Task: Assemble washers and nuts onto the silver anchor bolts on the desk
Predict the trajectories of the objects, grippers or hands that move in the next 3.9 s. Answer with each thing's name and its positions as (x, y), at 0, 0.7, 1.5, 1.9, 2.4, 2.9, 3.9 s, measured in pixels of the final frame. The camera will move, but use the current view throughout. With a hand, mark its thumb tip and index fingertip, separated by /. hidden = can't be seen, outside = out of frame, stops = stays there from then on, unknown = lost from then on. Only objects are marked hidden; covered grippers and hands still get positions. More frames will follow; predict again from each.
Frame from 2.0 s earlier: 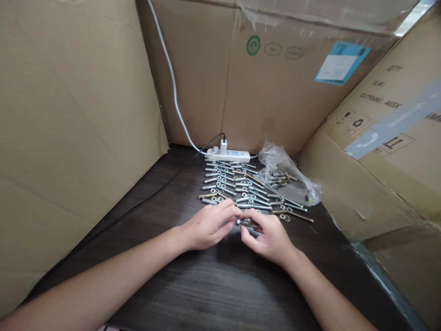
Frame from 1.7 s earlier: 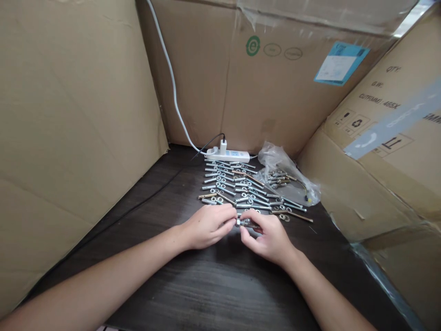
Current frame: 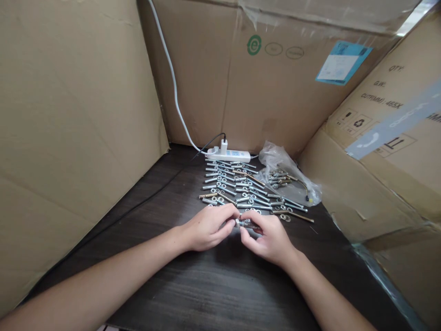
silver threaded bolt: (249, 224) (246, 223) (246, 223) (244, 223) (243, 224) (254, 215) (257, 212)
silver nut and washers: (238, 222) (232, 221) (233, 221) (229, 222) stops
right hand: (244, 230)/(241, 224) (240, 226)/(232, 214) (239, 227)/(232, 213) (239, 226)/(232, 214) (238, 228)/(233, 212) (250, 217)/(246, 214) (257, 217)/(251, 209)

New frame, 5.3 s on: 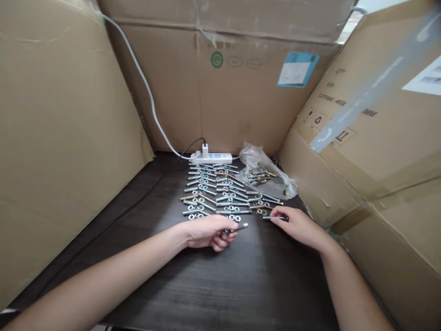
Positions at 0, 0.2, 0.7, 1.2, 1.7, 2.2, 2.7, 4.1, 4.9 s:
metal anchor sleeve: (238, 228) (261, 221) (260, 219) stops
silver anchor bolt with sleeve and nut: hidden hidden hidden hidden hidden hidden hidden (258, 176) (213, 200)
left hand: (243, 228)/(230, 237) (263, 227)/(251, 230) (265, 222)/(260, 222) (264, 215)/(261, 214) (280, 239)/(283, 229) (272, 207)/(277, 205) (214, 216)/(215, 220) (204, 220)/(205, 224) (202, 207)/(206, 197)
right hand: (273, 218)/(273, 222) (279, 218)/(277, 219) (281, 218)/(275, 217) (277, 216)/(273, 213) (279, 208)/(275, 207) (285, 200)/(280, 200) (286, 201)/(282, 201) (263, 179)/(261, 178) (215, 203)/(214, 200)

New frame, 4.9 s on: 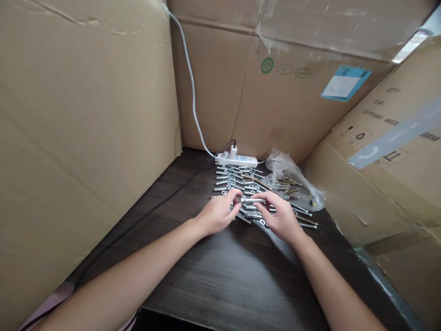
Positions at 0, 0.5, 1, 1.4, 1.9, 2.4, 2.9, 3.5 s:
silver anchor bolt with sleeve and nut: (252, 200) (251, 208) (253, 213) (255, 214) stops
left hand: (239, 206)/(243, 197) (243, 209)/(250, 204) (246, 209)/(245, 213) (245, 210)/(243, 218) (246, 213)/(240, 220) (244, 211)/(246, 212) (246, 210)/(251, 212) (246, 212)/(243, 220)
right hand: (256, 204)/(253, 201) (248, 212)/(245, 207) (247, 216)/(246, 213) (249, 219)/(247, 212) (250, 219)/(248, 214) stops

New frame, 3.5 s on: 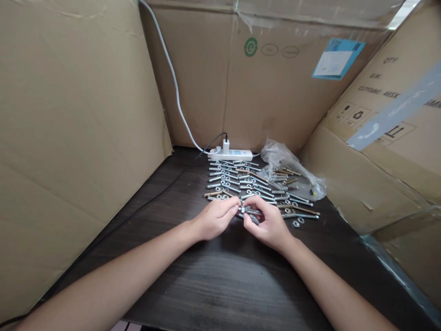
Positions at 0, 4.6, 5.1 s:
silver anchor bolt with sleeve and nut: (251, 211) (244, 201) (245, 204)
left hand: (239, 208)/(237, 216) (235, 199)/(233, 207) (236, 201)/(235, 209)

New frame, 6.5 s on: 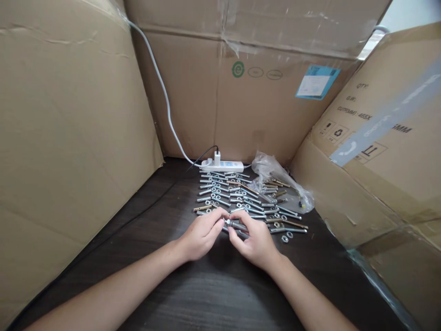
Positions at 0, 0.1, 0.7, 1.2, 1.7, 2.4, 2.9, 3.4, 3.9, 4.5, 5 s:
left hand: (225, 221)/(230, 224) (224, 221)/(229, 224) (227, 226)/(225, 236) (227, 227)/(230, 231) (226, 226)/(230, 227) (226, 225)/(228, 229) (226, 226)/(229, 232) (226, 225)/(229, 228) (227, 226)/(226, 236) (227, 227)/(229, 233) (227, 227)/(224, 238)
right hand: (232, 230)/(229, 221) (232, 230)/(230, 222) (234, 236)/(230, 230) stops

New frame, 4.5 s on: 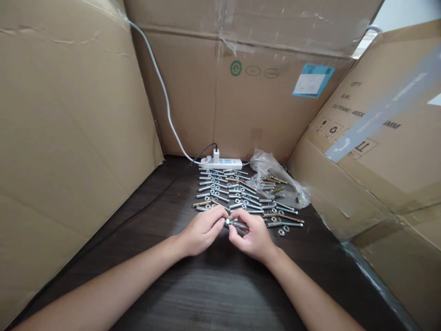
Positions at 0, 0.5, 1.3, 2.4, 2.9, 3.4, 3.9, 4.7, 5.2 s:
left hand: (225, 220)/(227, 226) (225, 220)/(223, 231) (226, 221)/(227, 227) (227, 222)/(223, 232) (225, 221)/(228, 225) (227, 221)/(221, 232) (225, 221)/(229, 225) (226, 221)/(219, 233) (227, 224)/(227, 227)

